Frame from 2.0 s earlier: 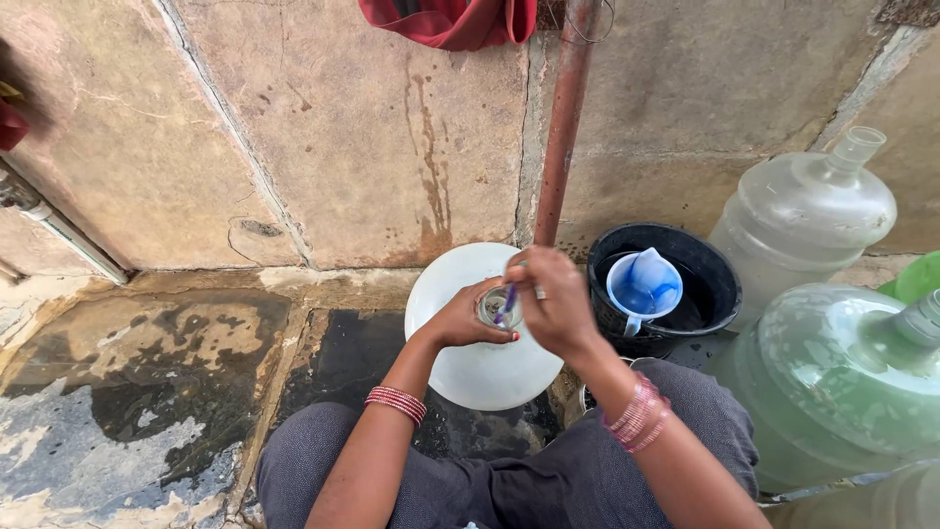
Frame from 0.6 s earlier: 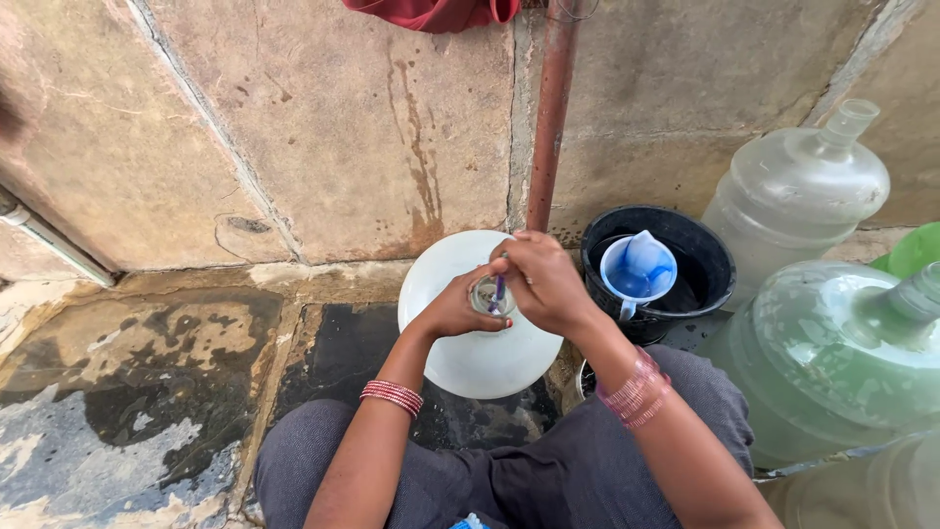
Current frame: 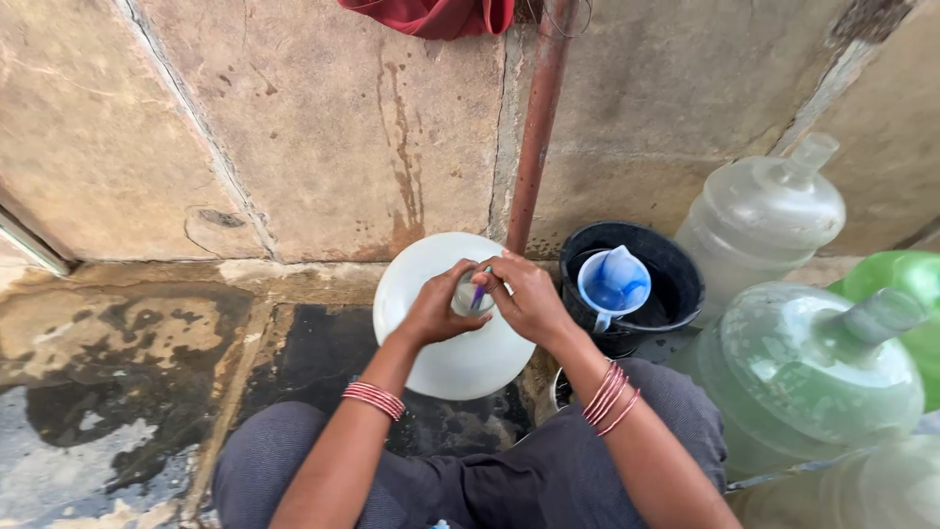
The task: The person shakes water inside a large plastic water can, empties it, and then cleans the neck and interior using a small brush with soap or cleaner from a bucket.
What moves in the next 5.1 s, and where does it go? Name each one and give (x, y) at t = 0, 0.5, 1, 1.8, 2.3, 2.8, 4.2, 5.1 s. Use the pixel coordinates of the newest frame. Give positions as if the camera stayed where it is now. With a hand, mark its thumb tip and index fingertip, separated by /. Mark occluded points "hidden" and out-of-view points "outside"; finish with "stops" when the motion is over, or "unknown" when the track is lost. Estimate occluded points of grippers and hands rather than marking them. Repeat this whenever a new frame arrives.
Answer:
purple and teal toothbrush: (479, 292) (467, 303) (466, 302) (507, 279) (502, 280) (509, 273) (468, 301) (510, 284)
left hand: (490, 319)/(477, 265) (489, 336)/(495, 289) (488, 331)/(487, 292) (502, 311)/(478, 272) (506, 318)/(481, 271) (501, 315)/(480, 267) (481, 332)/(486, 288) (495, 323)/(486, 278)
right hand: (478, 276)/(483, 279) (470, 300)/(471, 296) (470, 302)/(469, 292) (517, 260)/(520, 263) (510, 255)/(511, 261) (518, 250)/(517, 255) (468, 332)/(465, 326) (533, 271)/(513, 274)

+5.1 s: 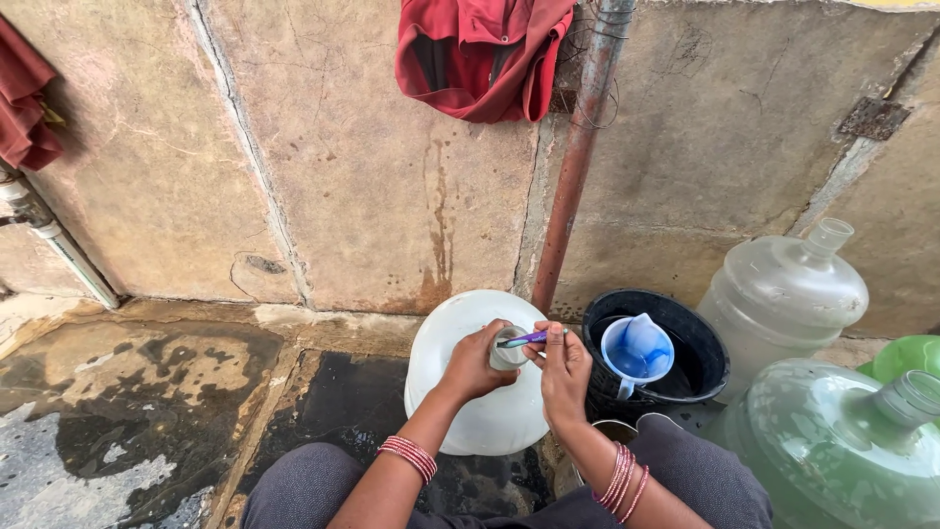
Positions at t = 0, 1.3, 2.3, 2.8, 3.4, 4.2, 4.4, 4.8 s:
large translucent white water can: (480, 375) (482, 373) (485, 374) (493, 393) (465, 377) (470, 377) (463, 380) (494, 398)
purple and teal toothbrush: (533, 338) (499, 348) (518, 345) (505, 394) (510, 348) (522, 343) (510, 347) (510, 393)
left hand: (517, 375)/(509, 330) (502, 380)/(503, 331) (512, 376)/(509, 332) (494, 411)/(520, 370) (512, 365)/(493, 328) (520, 368)/(499, 328) (513, 365)/(496, 327) (502, 419)/(522, 377)
right hand: (556, 327)/(535, 329) (509, 378)/(501, 362) (532, 359)/(532, 339) (522, 405)/(507, 391) (521, 360)/(521, 343) (527, 354)/(535, 342) (520, 357)/(518, 341) (534, 404)/(516, 393)

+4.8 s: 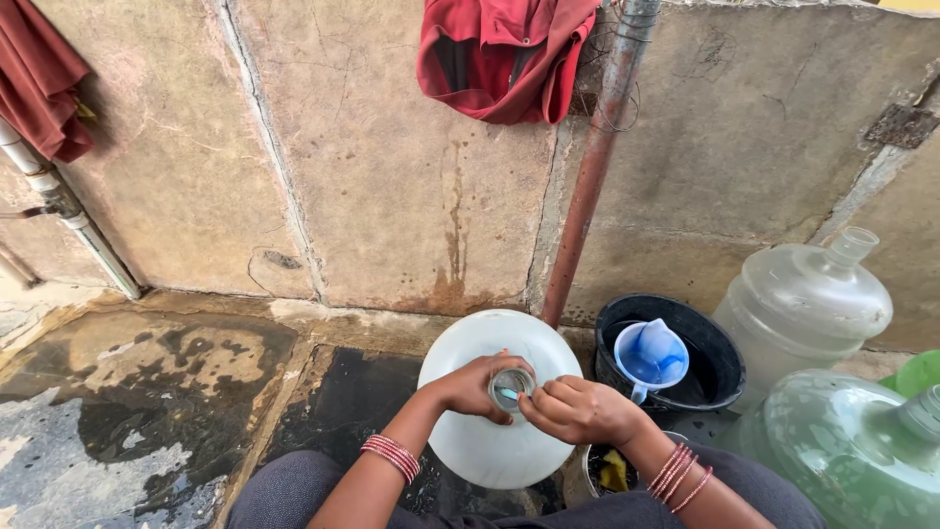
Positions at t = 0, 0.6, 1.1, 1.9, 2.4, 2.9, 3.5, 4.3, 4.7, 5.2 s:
large translucent white water can: (501, 400) (463, 382) (491, 387) (490, 380) stops
purple and teal toothbrush: (517, 395) (517, 346) (512, 369) (512, 359) (529, 349) (519, 335) (535, 324) (510, 345) (520, 349) (510, 355)
left hand: (508, 421)/(529, 379) (519, 364)/(495, 325) (500, 392)/(514, 350) (528, 375)/(504, 330) (522, 376)/(515, 326) (535, 387)/(533, 340) (532, 387)/(524, 347) (529, 385)/(523, 329) (531, 388)/(528, 341) (529, 387)/(530, 327)
right hand: (541, 407)/(523, 396) (524, 359)/(526, 343) (526, 386)/(520, 367) (531, 375)/(518, 359) (527, 355)/(530, 342) (517, 320)/(520, 326) (548, 300)/(543, 308) (509, 329)/(517, 334) (526, 326)/(523, 328) (512, 343)/(513, 342)

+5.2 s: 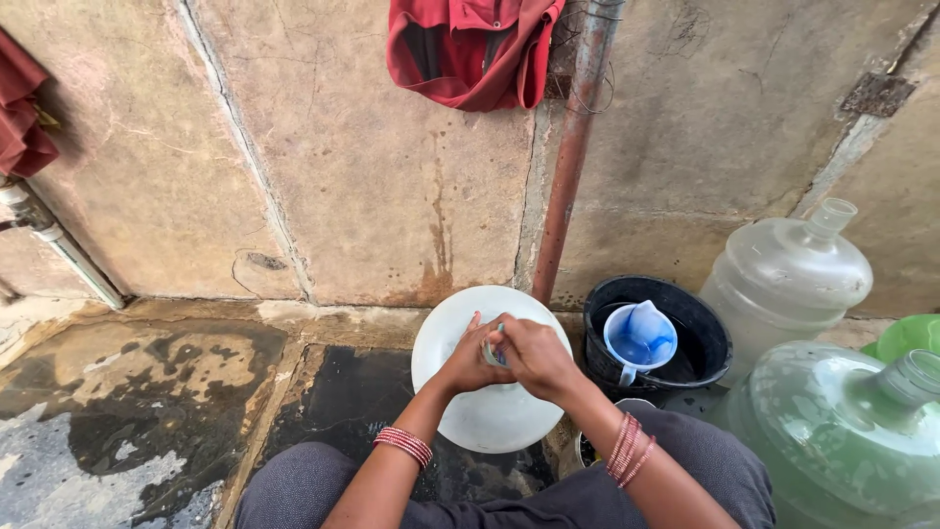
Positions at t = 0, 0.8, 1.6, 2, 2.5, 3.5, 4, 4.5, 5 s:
purple and teal toothbrush: (499, 345) (531, 333) (500, 329) (518, 327) (516, 349) (501, 339) (505, 338) (500, 345) (516, 337)
left hand: (522, 376)/(521, 317) (522, 372)/(513, 334) (523, 361)/(514, 314) (527, 362)/(519, 326) (528, 363)/(516, 331) (525, 370)/(520, 331) (525, 369)/(522, 325) (525, 371)/(519, 334) (528, 370)/(521, 334)
right hand: (500, 333)/(502, 332) (534, 316)/(532, 318) (496, 327)/(502, 321) (522, 311)/(524, 309) (525, 315)/(527, 320) (504, 325)/(503, 321) (511, 323)/(509, 317) (511, 332)/(509, 326) (518, 323)/(518, 318)

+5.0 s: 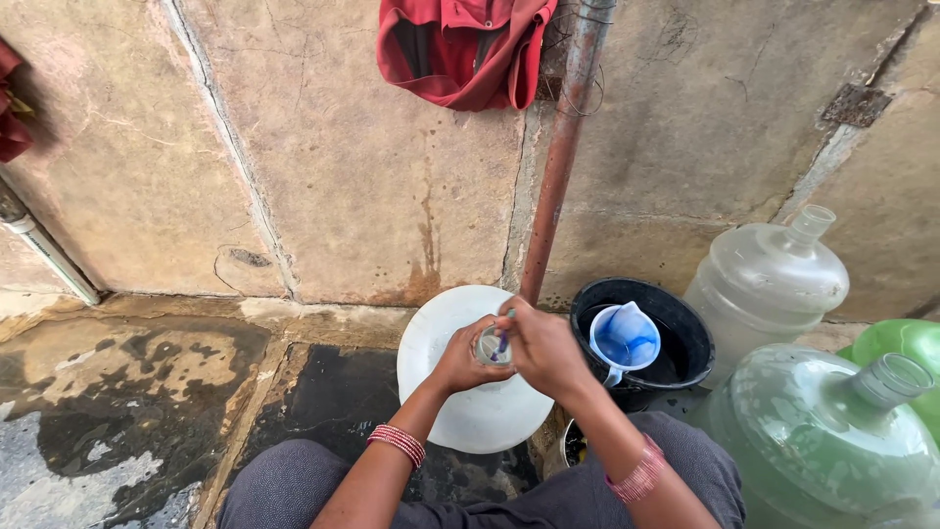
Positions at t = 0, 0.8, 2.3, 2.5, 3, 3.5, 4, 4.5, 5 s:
purple and teal toothbrush: (504, 336) (501, 339) (531, 322) (498, 339) (487, 336) (491, 338) stops
left hand: (516, 369)/(509, 333) (514, 367)/(507, 335) (519, 370)/(508, 337) (515, 369)/(510, 331) (510, 366)/(504, 325) (510, 368)/(505, 329) (514, 368)/(508, 331) (514, 366)/(506, 329) (505, 368)/(494, 313)
right hand: (506, 322)/(506, 317) (504, 335)/(502, 328) (547, 295)/(541, 305) (500, 318)/(502, 318) (493, 327)/(493, 319) (500, 327)/(496, 318) (509, 321)/(505, 318) (512, 329)/(507, 326) (493, 324)/(497, 325)

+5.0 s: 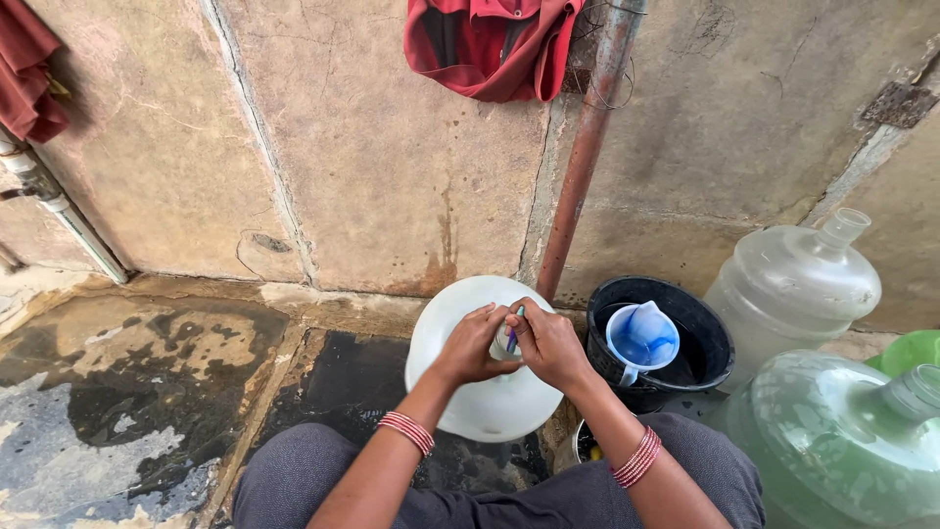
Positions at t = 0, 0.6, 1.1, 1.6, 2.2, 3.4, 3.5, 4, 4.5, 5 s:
purple and teal toothbrush: (514, 332) (532, 325) (537, 328) (532, 332) (532, 333) (537, 326) (528, 329) (525, 331) (537, 325) (528, 330)
left hand: (520, 361)/(511, 306) (531, 362)/(523, 330) (533, 363)/(524, 331) (532, 362)/(524, 332) (530, 363)/(523, 331) stops
right hand: (510, 317)/(514, 318) (543, 309)/(541, 306) (543, 311)/(542, 312) (535, 316)/(534, 314) (544, 324)/(534, 318) (550, 313)/(545, 309) (539, 316)/(534, 310) (532, 315)/(529, 316) (544, 305)/(545, 308) (535, 313)/(531, 311)

